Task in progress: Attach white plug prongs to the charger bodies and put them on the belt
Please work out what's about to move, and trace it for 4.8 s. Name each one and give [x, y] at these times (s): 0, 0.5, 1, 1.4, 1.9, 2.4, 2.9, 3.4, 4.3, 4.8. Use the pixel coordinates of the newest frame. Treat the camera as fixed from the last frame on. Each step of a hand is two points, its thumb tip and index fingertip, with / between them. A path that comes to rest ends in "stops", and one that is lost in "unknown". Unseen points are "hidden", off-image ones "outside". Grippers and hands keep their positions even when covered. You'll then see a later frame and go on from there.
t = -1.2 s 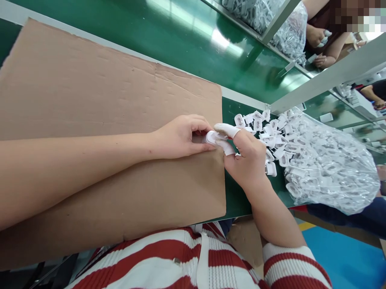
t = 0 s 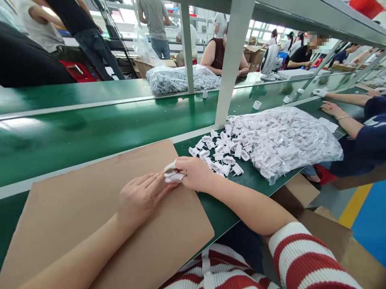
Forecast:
white charger with plug prongs: [169, 175] [175, 150] [145, 127] [124, 130] stops
white charger body: hidden hidden [208, 119] [208, 119] [193, 120] [170, 173] [172, 170] [169, 173] stops
white plug prong cap: hidden hidden hidden hidden [204, 140] [188, 163] [178, 167] [170, 170] stops
left hand: [172, 183]/[171, 179] [169, 157]/[162, 150] [147, 132]/[130, 127] [187, 122]/[178, 111] [200, 127]/[193, 116] [185, 185]/[171, 160] [185, 182]/[173, 160] [177, 177]/[174, 174] [177, 177]/[169, 176] [177, 178]/[171, 176]
right hand: [179, 177]/[173, 178] [216, 142]/[212, 135] [220, 143]/[213, 140] [217, 144]/[210, 139] [202, 145]/[200, 136] [187, 170]/[184, 154] [181, 170]/[174, 162] [178, 168]/[170, 166] [176, 167]/[171, 171] [179, 167]/[173, 171]

